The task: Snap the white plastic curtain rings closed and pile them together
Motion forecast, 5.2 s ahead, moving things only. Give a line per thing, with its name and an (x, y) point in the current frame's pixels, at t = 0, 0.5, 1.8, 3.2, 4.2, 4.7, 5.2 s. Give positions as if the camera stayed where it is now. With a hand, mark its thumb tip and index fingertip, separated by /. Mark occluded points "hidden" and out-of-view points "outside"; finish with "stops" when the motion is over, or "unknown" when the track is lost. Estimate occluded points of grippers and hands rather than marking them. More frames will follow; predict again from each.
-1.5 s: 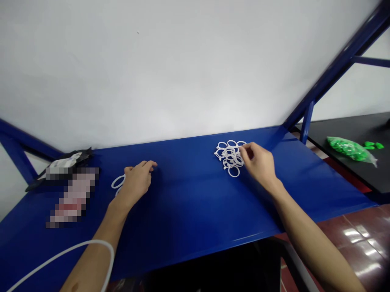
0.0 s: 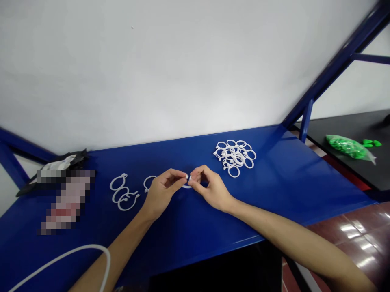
white plastic curtain ring: (187, 182) (187, 187) (215, 170) (247, 172) stops
white plastic curtain ring: (151, 183) (151, 183) (151, 183) (170, 182) (180, 178) (189, 181) (187, 180)
left hand: (186, 180)/(185, 178) (187, 183)/(186, 185) (165, 175)/(169, 167) (165, 177)/(168, 176) (175, 171)/(174, 173) (186, 181)/(183, 177) (182, 177)/(183, 173)
right hand: (188, 181)/(191, 178) (188, 191)/(190, 195) (215, 171)/(214, 174) (246, 162)/(245, 162) (181, 183)/(179, 176) (188, 177)/(189, 182) (189, 177)/(189, 178)

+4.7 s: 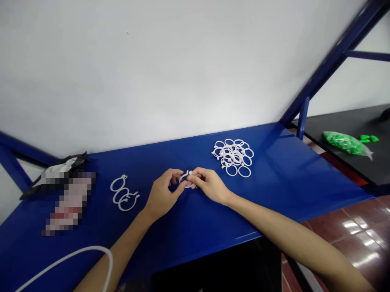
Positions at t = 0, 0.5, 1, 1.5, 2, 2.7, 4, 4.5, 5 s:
white plastic curtain ring: (186, 179) (185, 179) (186, 185) (231, 146) (241, 145) (240, 144) hidden hidden hidden
white plastic curtain ring: (118, 184) (118, 184) (118, 184) hidden hidden (144, 178) (189, 186) (220, 140) (230, 145)
left hand: (185, 180)/(182, 177) (181, 177)/(182, 173) (183, 182)/(187, 184) (146, 166)/(140, 159) (142, 170)/(143, 165) (142, 173)/(145, 173) (186, 187)/(191, 190) (137, 171)/(136, 167) (130, 184)/(140, 174)
right hand: (186, 176)/(188, 182) (187, 177)/(188, 177) (191, 184)/(190, 189) (227, 143)/(227, 145) (240, 141)/(240, 143) (237, 138)/(236, 141) (193, 187)/(189, 190) (217, 148)/(212, 146) (230, 145)/(227, 144)

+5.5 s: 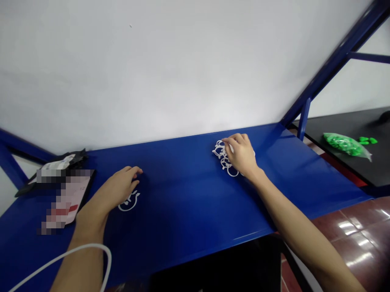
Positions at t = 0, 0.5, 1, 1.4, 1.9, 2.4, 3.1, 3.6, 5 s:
white plastic curtain ring: hidden hidden (154, 187) (165, 182) (190, 180) (190, 181) (189, 185) (221, 148) hidden
white plastic curtain ring: (128, 202) (142, 200) (148, 200) (164, 194) (175, 201) (175, 201) (175, 201) (175, 201) (189, 181)
left hand: (136, 180)/(142, 174) (154, 178)/(150, 171) (157, 180)/(166, 175) (162, 177)/(166, 175) (184, 180)/(182, 185) (185, 179)/(187, 179) (187, 186)/(192, 189) (169, 197)/(175, 186) (177, 175)/(187, 175)
right hand: (229, 141)/(224, 139) (192, 183)/(191, 180) (192, 184)/(191, 182) (192, 185)/(190, 182) (189, 183)/(192, 184) (189, 185)/(191, 184) (190, 190)/(192, 192) (219, 151)/(220, 151) (194, 178)/(196, 179)

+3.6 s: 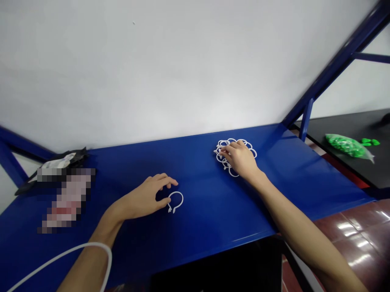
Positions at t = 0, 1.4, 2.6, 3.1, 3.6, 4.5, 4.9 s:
white plastic curtain ring: (175, 200) (191, 181) (191, 186) (193, 188) (227, 156) (222, 169) (222, 169)
left hand: (171, 197)/(177, 186) (179, 175)/(189, 175) (189, 181)/(191, 181) (192, 184)/(195, 184) (183, 178)/(183, 171) stops
right hand: (221, 151)/(222, 152) (196, 178)/(198, 179) (194, 185)/(194, 186) (196, 187)/(197, 190) (225, 151)/(223, 153) (191, 206)/(189, 188) (191, 210)/(187, 191)

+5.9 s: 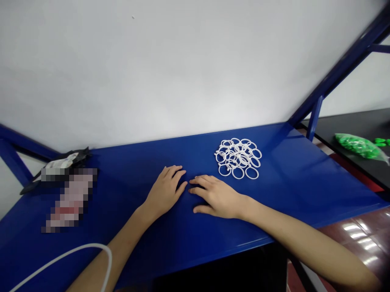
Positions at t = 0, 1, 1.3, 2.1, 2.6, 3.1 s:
white plastic curtain ring: (225, 170) (225, 170) (225, 170) (221, 169) (219, 168) (193, 186)
left hand: (184, 181)/(186, 172) (184, 181)/(186, 172) (184, 180)/(186, 172) (185, 181)/(185, 172) (185, 181)/(186, 172) (192, 188)/(194, 190)
right hand: (193, 212)/(188, 193) (193, 210)/(189, 192) (193, 210)/(189, 192) (207, 179)/(206, 174) (217, 173)/(212, 171) (198, 192)/(196, 194)

